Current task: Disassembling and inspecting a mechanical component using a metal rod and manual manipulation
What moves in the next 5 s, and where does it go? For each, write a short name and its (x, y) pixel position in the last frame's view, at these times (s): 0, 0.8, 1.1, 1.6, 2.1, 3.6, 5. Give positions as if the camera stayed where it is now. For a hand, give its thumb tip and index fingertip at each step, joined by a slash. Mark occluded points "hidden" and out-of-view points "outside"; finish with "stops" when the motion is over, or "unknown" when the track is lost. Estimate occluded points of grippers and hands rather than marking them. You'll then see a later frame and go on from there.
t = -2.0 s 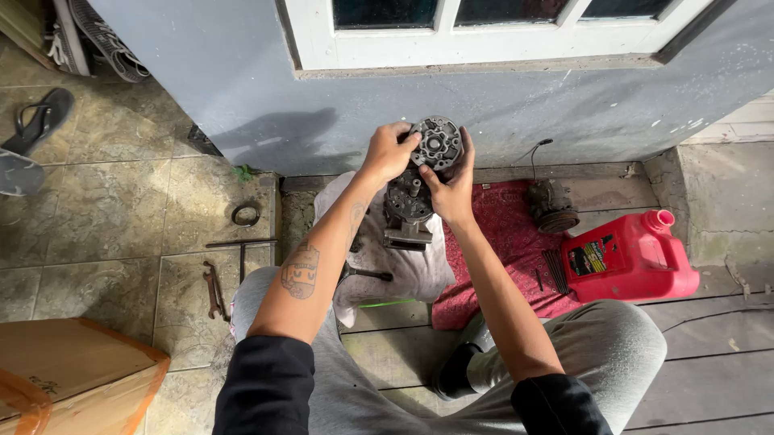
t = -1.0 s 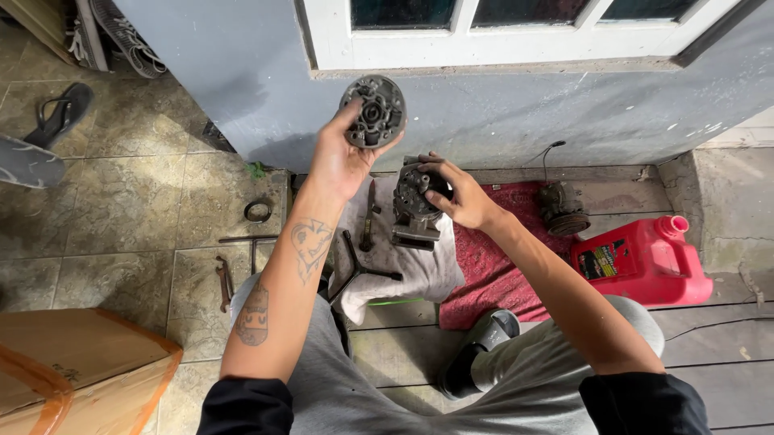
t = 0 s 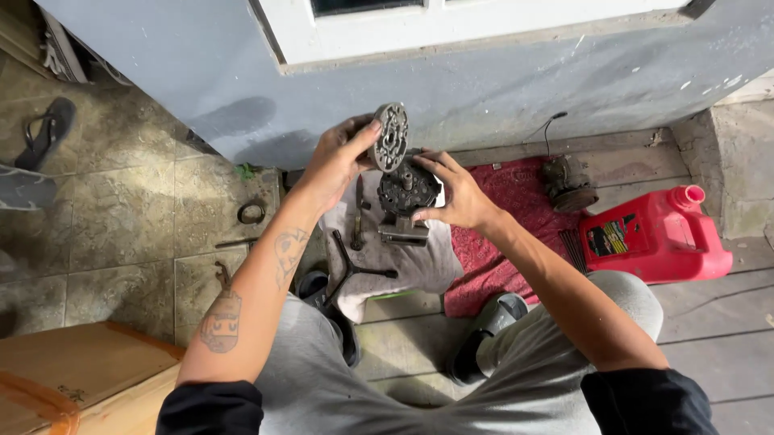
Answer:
round silver compressor cover: (387, 137) (382, 139) (375, 145) (368, 153) (368, 162) (369, 152) (415, 176)
left hand: (385, 122)/(388, 116) (354, 130)/(379, 131) (352, 143)/(371, 128) (360, 145)/(373, 133) (364, 146)/(371, 149) (355, 111)/(376, 132) (433, 179)/(406, 150)
right hand: (410, 221)/(411, 158) (413, 220)/(420, 158) (414, 220)/(421, 159) (414, 222)/(422, 159) (414, 220)/(423, 158) (416, 219)/(423, 157) (416, 219)/(434, 146)

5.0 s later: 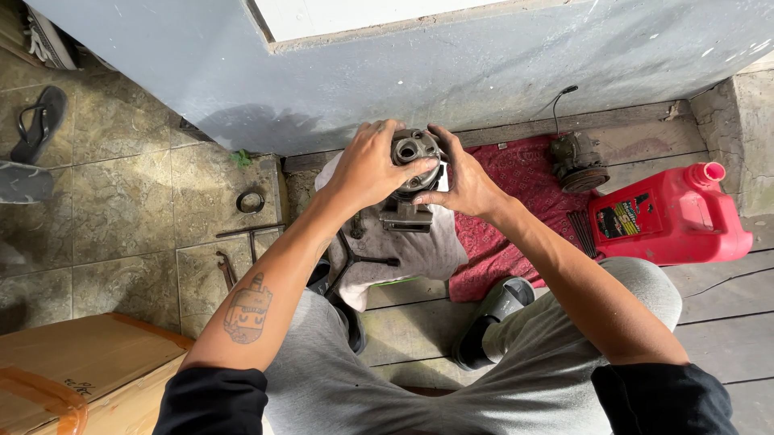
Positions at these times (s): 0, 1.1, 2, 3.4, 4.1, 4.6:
left hand: (432, 160)/(403, 129) (417, 201)/(403, 132) (379, 162)/(381, 160) (382, 164)/(380, 160) (382, 165)/(381, 164) (406, 162)/(398, 124)
right hand: (416, 202)/(433, 124) (416, 207)/(424, 131) stops

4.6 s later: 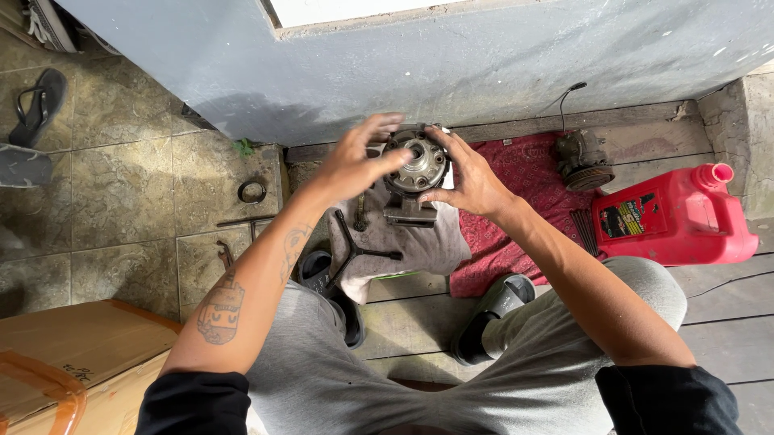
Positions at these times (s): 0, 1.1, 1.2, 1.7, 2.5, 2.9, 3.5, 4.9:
round silver compressor cover: (416, 161) (405, 134) (373, 112) (360, 116) (383, 129) (386, 127) (387, 142) (414, 157)
left hand: (411, 157)/(403, 117) (432, 159)/(410, 100) (348, 96)/(395, 88) (325, 89)/(381, 88) (373, 130)/(392, 96) (389, 144)/(396, 103) (406, 132)/(394, 139) (439, 185)/(417, 138)

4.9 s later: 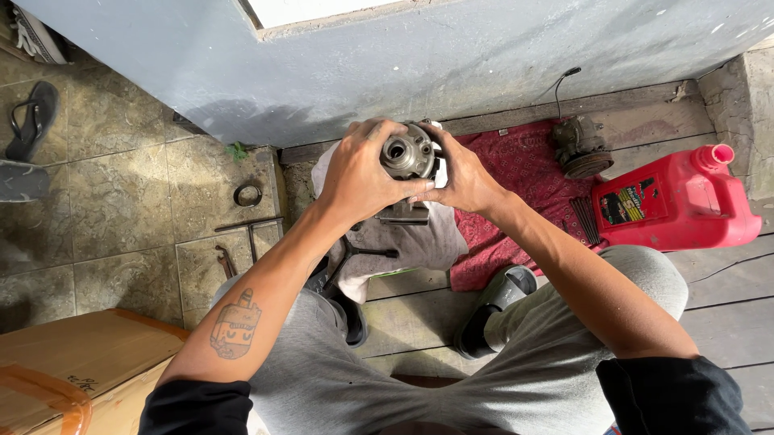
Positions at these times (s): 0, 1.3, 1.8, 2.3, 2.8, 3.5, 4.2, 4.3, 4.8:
left hand: (430, 181)/(405, 134) (416, 205)/(400, 130) (418, 201)/(403, 132) (416, 203)/(399, 137) (396, 195)/(389, 137) (376, 184)/(379, 140) (383, 177)/(375, 132) (396, 184)/(378, 129) (418, 188)/(384, 123)
right hand: (409, 201)/(421, 123) (410, 204)/(412, 141) (410, 205)/(415, 141) (412, 209)/(410, 129) (415, 199)/(411, 129) (411, 202)/(409, 129) (413, 196)/(408, 127) (413, 197)/(407, 128) (405, 197)/(401, 122)

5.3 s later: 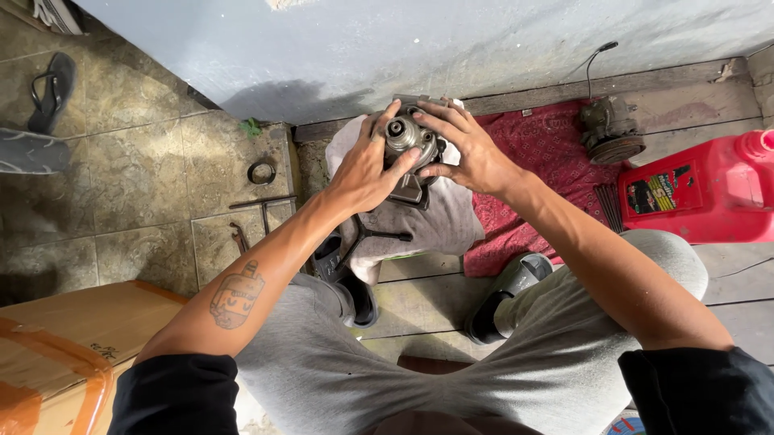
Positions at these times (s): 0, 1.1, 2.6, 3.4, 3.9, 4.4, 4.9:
round silver compressor cover: (406, 138) (410, 140) (413, 143) (425, 142) (426, 144) (425, 136) (423, 137)
metal T-handle wrench: (265, 219) (265, 219) (265, 219) (265, 219) (169, 201) (285, 163) (298, 138)
left hand: (422, 147)/(400, 99) (425, 153)/(397, 95) (282, 181)/(279, 168) (281, 265)/(272, 262) (187, 239)/(197, 236) (272, 194)/(279, 202) (281, 178)/(291, 181)
right hand: (416, 179)/(410, 114) (416, 180)/(419, 111) (413, 174)/(412, 113) (427, 178)/(428, 112) (427, 176)/(427, 114) (424, 168)/(428, 104) (422, 170)/(429, 105)

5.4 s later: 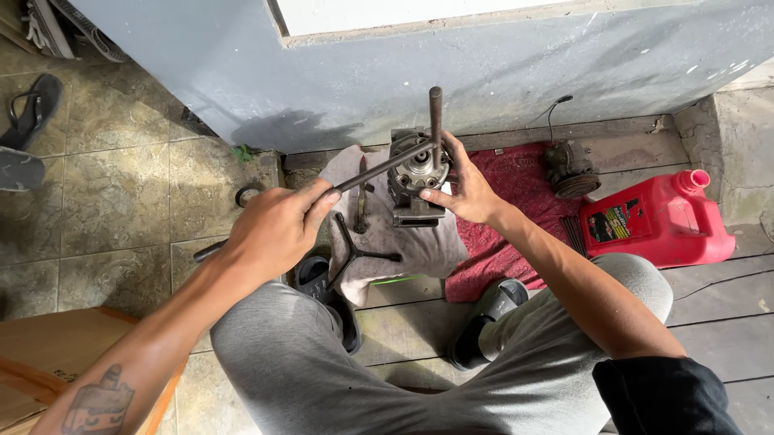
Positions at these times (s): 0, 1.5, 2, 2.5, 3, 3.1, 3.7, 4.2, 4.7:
metal T-handle wrench: (381, 169) (353, 145) (334, 158) (337, 164) (368, 117) (368, 117) (390, 137) (387, 139) (289, 100)
left hand: (326, 200)/(330, 203) (304, 185)/(311, 194) (290, 204)/(293, 206) (295, 206)/(297, 208) (324, 155)/(323, 166) (326, 155)/(333, 170) (346, 172)/(345, 177) (347, 172)/(344, 177) (263, 158)/(280, 157)

